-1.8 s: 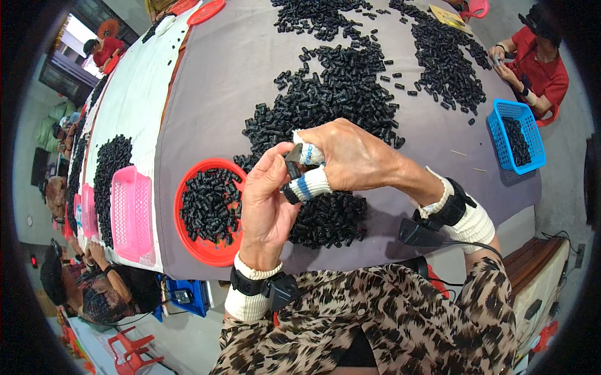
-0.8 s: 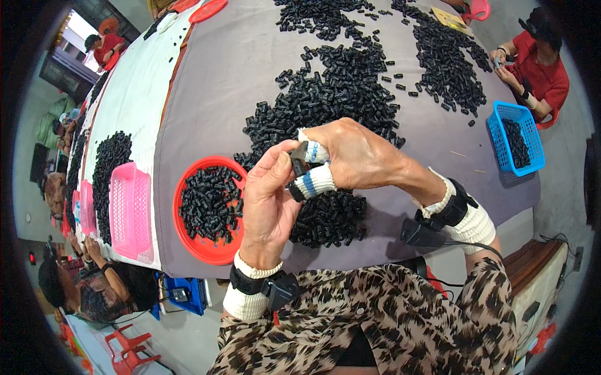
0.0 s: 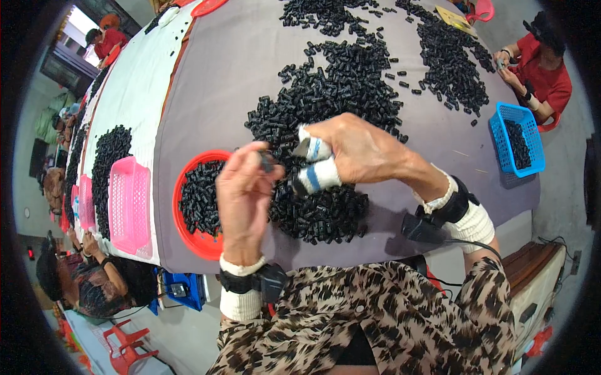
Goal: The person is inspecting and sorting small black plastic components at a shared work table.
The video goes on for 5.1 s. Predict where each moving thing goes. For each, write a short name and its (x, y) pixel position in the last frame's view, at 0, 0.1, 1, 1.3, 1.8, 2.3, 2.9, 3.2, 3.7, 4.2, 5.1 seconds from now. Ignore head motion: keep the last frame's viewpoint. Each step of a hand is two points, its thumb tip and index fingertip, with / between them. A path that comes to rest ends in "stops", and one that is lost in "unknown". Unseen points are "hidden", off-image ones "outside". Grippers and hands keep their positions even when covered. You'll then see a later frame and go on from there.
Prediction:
small blade with cloth-wrapped handle: (308, 148) (331, 130) (350, 128) (327, 120) (314, 123) (315, 124) (317, 130) (313, 131) (308, 131) (300, 139) (304, 144)
small black plastic cylinder: (267, 162) (234, 167) hidden hidden hidden hidden hidden hidden hidden hidden hidden
small black plastic cylinder: hidden hidden hidden (277, 135) (266, 146) (280, 148) (275, 146) (281, 143) (282, 148) (290, 152) (296, 157)
left hand: (250, 153)/(261, 143) (220, 163)/(226, 153) (313, 159)/(312, 153) (255, 131)/(268, 120) (250, 157)/(252, 136) (268, 157)/(271, 139) (260, 146)/(269, 124) (265, 143)/(273, 120) (265, 149)/(273, 124) (275, 148)/(284, 126) (280, 149)/(287, 130)
right hand: (301, 184)/(316, 161) (320, 161)/(339, 143) (348, 141)/(352, 136) (316, 140)/(325, 126) (289, 148)/(292, 126) (295, 144)/(293, 120) (295, 161)/(306, 133) (293, 155)/(305, 128) (291, 171)/(307, 140) (288, 179)/(313, 147) (295, 173)/(311, 145)

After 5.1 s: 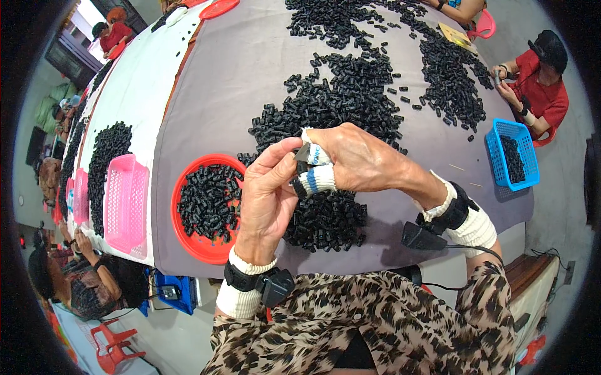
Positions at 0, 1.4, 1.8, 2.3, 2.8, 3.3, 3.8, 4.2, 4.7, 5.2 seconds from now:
small blade with cloth-wrapped handle: (309, 154) (311, 156) (314, 146) (315, 143) (312, 150) (311, 153) (312, 155) (311, 164) (318, 151) (319, 147)
left hand: (287, 158)/(294, 140) (286, 162)/(294, 142) (285, 158)/(292, 139) (298, 156)/(299, 137) (286, 154)/(295, 140) (288, 156)/(296, 141) (292, 159)/(297, 142) (294, 159)/(298, 145) (285, 158)/(293, 142) (300, 155)/(301, 142)

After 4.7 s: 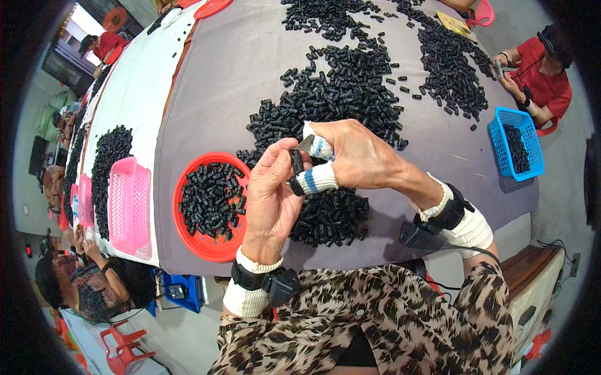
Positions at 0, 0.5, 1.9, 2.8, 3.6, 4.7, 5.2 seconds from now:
small blade with cloth-wrapped handle: (312, 145) (312, 142) (307, 161) (344, 127) (323, 140) (323, 140) (317, 143)
small black plastic cylinder: hidden hidden hidden hidden (290, 162) (280, 151) (283, 153)
left hand: (278, 155)/(285, 138) (293, 151)/(294, 138) (285, 154)/(291, 144) (250, 180)/(249, 173) (279, 165)/(280, 151) (266, 153)/(278, 130) (264, 148)/(276, 127)
right hand: (301, 185)/(312, 156) (301, 175)/(318, 152) (301, 184)/(317, 162) (355, 139)/(359, 140) (314, 164)/(315, 149) (300, 162)/(302, 130) (296, 162)/(292, 124)

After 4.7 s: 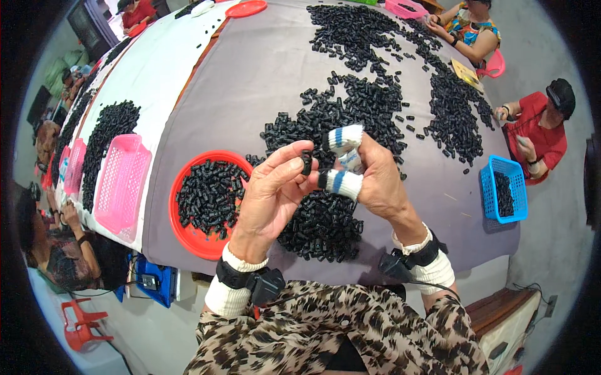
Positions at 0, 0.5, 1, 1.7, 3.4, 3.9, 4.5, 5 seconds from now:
small blade with cloth-wrapped handle: (347, 159) (342, 162) (342, 165) (352, 163) (329, 157) (331, 160) (329, 168) (332, 169)
small black plastic cylinder: (306, 162) (310, 164) (316, 165) (328, 163) (319, 169) (322, 172) (323, 179) (325, 178)
left hand: (294, 161)/(307, 143) (295, 156)/(307, 140) (302, 157)/(308, 142) (311, 161)/(324, 159) (308, 159)/(318, 144) (312, 162)/(322, 146) (314, 169)/(322, 153) (316, 170)/(324, 153)
right hand: (323, 175)/(330, 147) (320, 175)/(323, 140) (323, 176)/(321, 141) (334, 175)/(333, 143) (317, 190)/(330, 162) (319, 192)/(334, 162) (320, 192)/(335, 170) (324, 192)/(338, 176)

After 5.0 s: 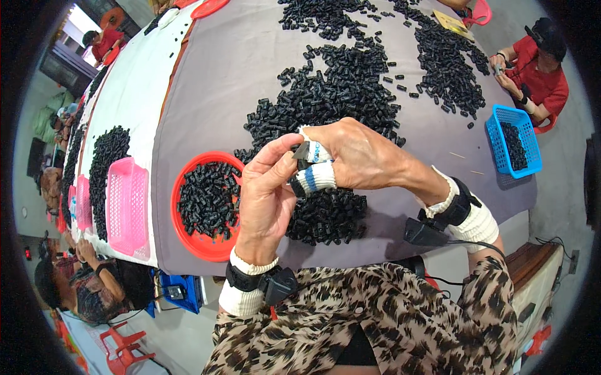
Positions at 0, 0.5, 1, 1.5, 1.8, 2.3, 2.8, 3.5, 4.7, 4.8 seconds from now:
small blade with cloth-wrapped handle: (308, 151) (308, 149) (308, 151) (311, 149) (311, 151) (309, 154) (318, 149) (325, 139) (312, 151) (311, 153)
right hand: (302, 178)/(318, 156) (304, 182)/(314, 156) (305, 182)/(321, 157) (305, 184)/(321, 159) (304, 185)/(322, 158) (303, 188)/(324, 161) (307, 190)/(318, 164) (308, 171)/(324, 145) (306, 185)/(325, 155) (305, 186)/(327, 156)

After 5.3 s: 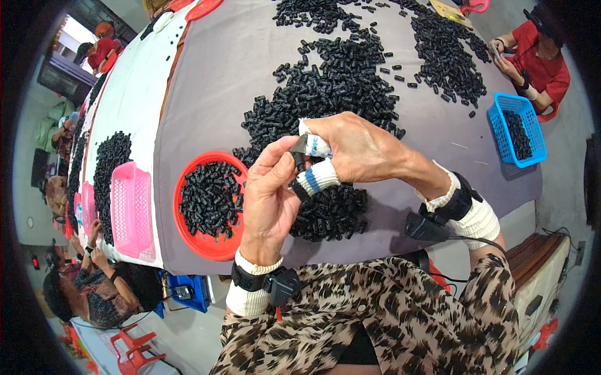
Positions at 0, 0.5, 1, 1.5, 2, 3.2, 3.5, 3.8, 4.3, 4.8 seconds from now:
small blade with cloth-wrapped handle: (306, 144) (307, 150) (308, 147) (305, 151) (298, 146) (299, 155) (303, 163) (305, 154) (308, 162) (297, 145)
small black plastic cylinder: (299, 161) (302, 164) (302, 162) (298, 165) (286, 160) (290, 168) (291, 165) (294, 166) (284, 161) (263, 172)
left hand: (281, 156)/(290, 138) (287, 157)/(293, 138) (288, 154)/(293, 137) (285, 158)/(290, 139) (273, 158)/(284, 140) (273, 155)/(285, 142) (274, 159)/(285, 145) (277, 156)/(289, 143) (268, 157)/(279, 142) (250, 173)/(251, 160)
right hand: (304, 181)/(321, 154) (305, 184)/(321, 157) (308, 179)/(319, 149) (300, 185)/(316, 157) (295, 184)/(305, 154) (297, 183)/(314, 157) (302, 184)/(316, 161) (303, 184)/(311, 158) (302, 191)/(310, 165) (288, 172)/(299, 150)

